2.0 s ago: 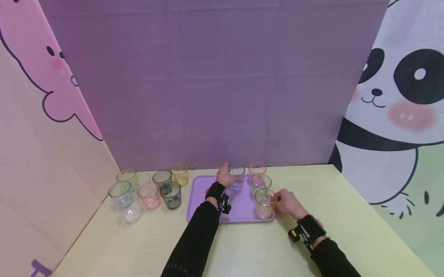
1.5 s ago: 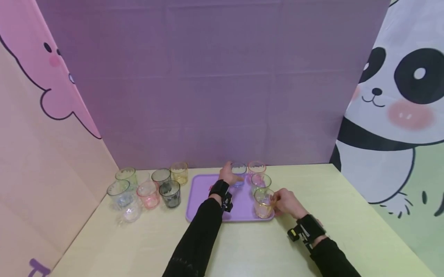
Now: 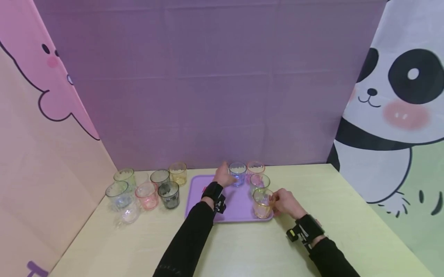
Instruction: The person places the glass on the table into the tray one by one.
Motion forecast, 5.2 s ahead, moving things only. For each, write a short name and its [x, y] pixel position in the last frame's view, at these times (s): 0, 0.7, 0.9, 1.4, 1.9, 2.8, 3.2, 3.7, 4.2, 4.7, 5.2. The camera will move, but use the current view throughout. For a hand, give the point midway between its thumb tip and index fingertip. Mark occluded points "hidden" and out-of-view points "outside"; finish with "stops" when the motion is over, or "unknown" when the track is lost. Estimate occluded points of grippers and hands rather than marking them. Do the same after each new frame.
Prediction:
dark gray glass: [169, 195] [169, 195] [169, 195] [169, 195] [169, 195] [169, 195] [170, 195] [171, 195] [180, 184] [190, 184] [209, 183]
left hand: [233, 171] [223, 171] [220, 173] [210, 177] [196, 178] [178, 188] [175, 188] [175, 191] [185, 177] [195, 176] [216, 178]

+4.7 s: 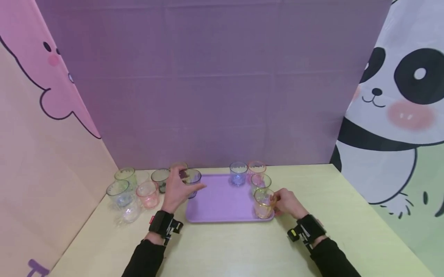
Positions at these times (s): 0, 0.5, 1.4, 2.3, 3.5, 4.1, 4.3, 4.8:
dark gray glass: [191, 183] [210, 183] [233, 183] [240, 187] stops
left hand: [196, 176] [217, 177] [238, 178] [243, 184] [242, 185] [240, 187] [237, 188] [217, 179]

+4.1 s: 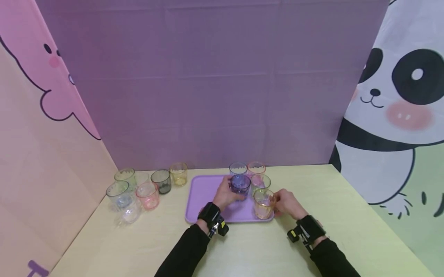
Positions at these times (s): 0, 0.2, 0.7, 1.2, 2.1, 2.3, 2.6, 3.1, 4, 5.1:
yellow glass: [178, 174] [178, 174] [178, 174] [178, 174] [178, 174] [181, 169] [182, 170] [185, 166] [200, 171] [225, 195]
left hand: [240, 188] [236, 188] [217, 179] [198, 171] [180, 170] [181, 169] [181, 169] [186, 164] [203, 169] [231, 193]

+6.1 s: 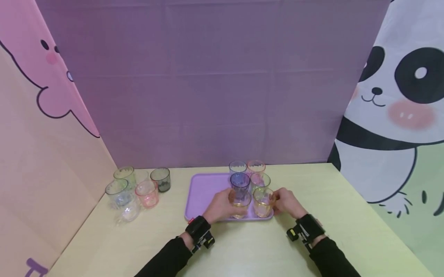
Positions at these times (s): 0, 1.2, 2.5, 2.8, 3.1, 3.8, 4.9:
dark gray glass: [161, 179] [161, 179] [161, 179] [161, 179] [161, 179] hidden [173, 177]
left hand: [243, 202] [243, 201] [199, 172] [187, 171] [177, 172] [165, 171] [171, 170]

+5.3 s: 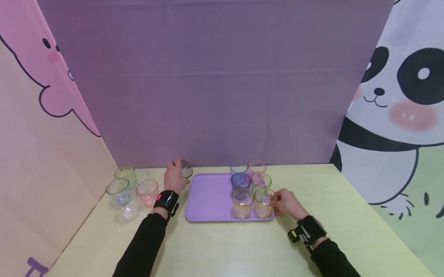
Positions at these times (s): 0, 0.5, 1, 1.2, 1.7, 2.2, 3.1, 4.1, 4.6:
dark gray glass: [185, 171] [200, 167] [208, 170] [212, 172] [217, 172] [219, 173] stops
left hand: [186, 171] [202, 163] [211, 164] [217, 166] [220, 168] [221, 170] [221, 171] [216, 174] [208, 167]

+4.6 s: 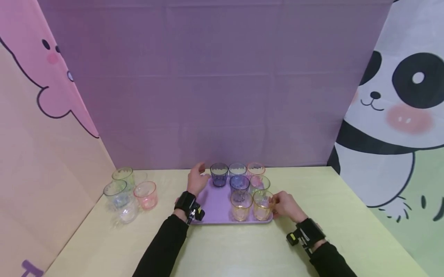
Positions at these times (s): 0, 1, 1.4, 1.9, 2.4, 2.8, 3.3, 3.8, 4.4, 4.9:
pink glass: [146, 195] [146, 195] [146, 195] [146, 195] [146, 195] [148, 195] [153, 192] [166, 183] [189, 185] [203, 188]
left hand: [207, 169] [186, 175] [168, 171] [154, 180] [151, 189] [150, 191] [154, 188] [169, 180] [193, 181] [210, 182]

